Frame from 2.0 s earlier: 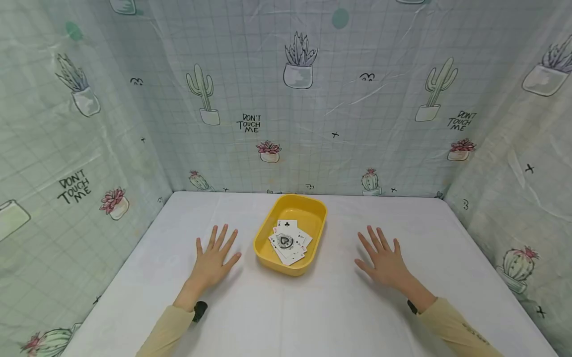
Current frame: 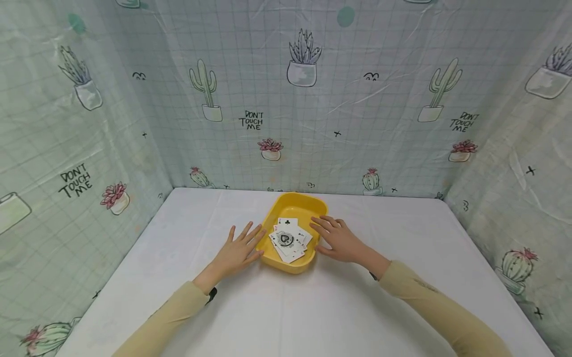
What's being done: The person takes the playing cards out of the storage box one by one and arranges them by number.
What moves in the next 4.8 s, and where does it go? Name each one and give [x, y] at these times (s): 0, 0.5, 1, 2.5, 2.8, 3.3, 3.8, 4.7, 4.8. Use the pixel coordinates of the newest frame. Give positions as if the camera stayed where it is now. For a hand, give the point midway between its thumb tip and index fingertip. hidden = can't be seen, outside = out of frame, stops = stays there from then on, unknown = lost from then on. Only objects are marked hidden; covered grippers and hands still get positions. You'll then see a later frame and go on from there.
ace of spades card: [285, 239] [285, 239] [285, 239] [285, 240] [287, 241] [287, 241] [288, 242] [293, 231] [295, 228]
right hand: [310, 236] [296, 236] [287, 236] [278, 245] [279, 245] [279, 245] [281, 245] [287, 234] [289, 231]

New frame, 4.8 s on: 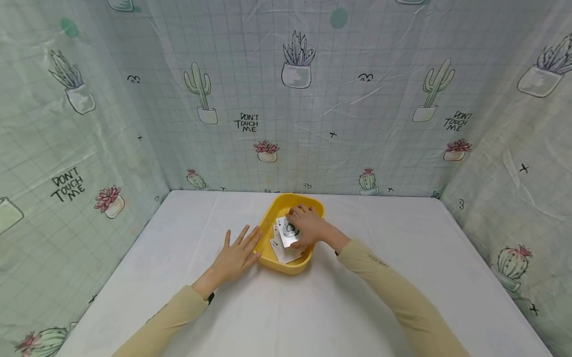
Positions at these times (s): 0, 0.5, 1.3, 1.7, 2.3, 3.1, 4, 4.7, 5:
ace of spades card: [291, 229] [302, 226] [331, 229] [342, 231] [342, 237] stops
right hand: [286, 232] [296, 227] [327, 230] [337, 232] [338, 238] [338, 241] [338, 240] [333, 228] [325, 223]

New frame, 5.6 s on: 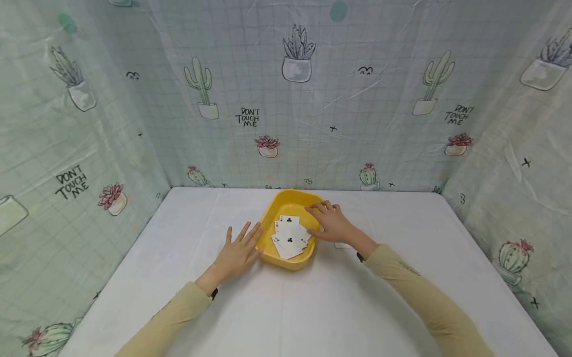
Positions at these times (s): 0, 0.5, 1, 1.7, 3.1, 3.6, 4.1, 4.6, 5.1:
ace of clubs card: [290, 240] [290, 240] [290, 240] [290, 240] [292, 240] [292, 237] [292, 230] [300, 224] [315, 222]
right hand: [304, 221] [287, 226] [282, 236] [282, 245] [282, 245] [282, 243] [282, 234] [292, 227] [306, 224]

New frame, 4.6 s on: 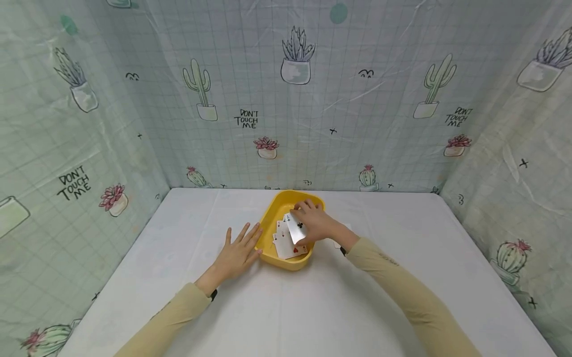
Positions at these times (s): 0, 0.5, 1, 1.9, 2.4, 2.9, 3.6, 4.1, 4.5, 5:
ace of clubs card: [299, 226] [314, 225] [330, 230] [357, 236] [366, 236] stops
right hand: [291, 229] [306, 227] [321, 231] [348, 237] [357, 236] [359, 236] [356, 236] [356, 236] [351, 231] [331, 221]

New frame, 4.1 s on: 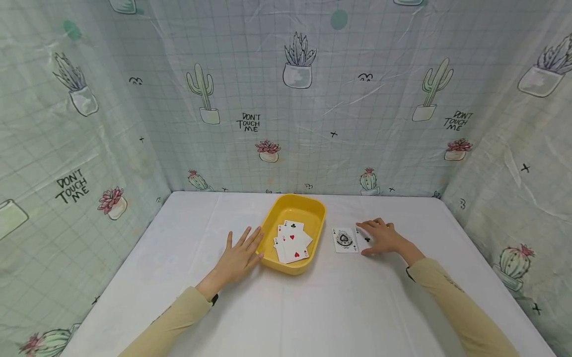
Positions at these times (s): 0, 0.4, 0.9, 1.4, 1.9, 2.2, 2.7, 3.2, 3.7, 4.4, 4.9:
two of hearts card: [295, 246] [295, 246] [295, 246] [295, 246] [295, 246] [295, 246] [295, 246] [294, 246] [294, 246] [294, 238] [305, 225]
right hand: [358, 239] [352, 234] [332, 224] [315, 223] [300, 228] [292, 231] [286, 239] [286, 246] [287, 249] [286, 238] [300, 226]

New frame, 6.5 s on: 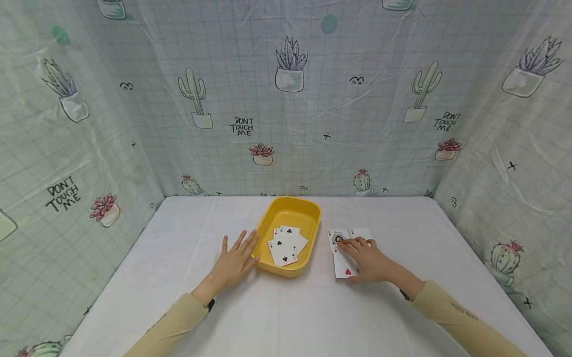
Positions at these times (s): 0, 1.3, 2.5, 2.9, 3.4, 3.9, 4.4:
right hand: [341, 263] [340, 275] [331, 260] [317, 242] [302, 233] [292, 237] [279, 247]

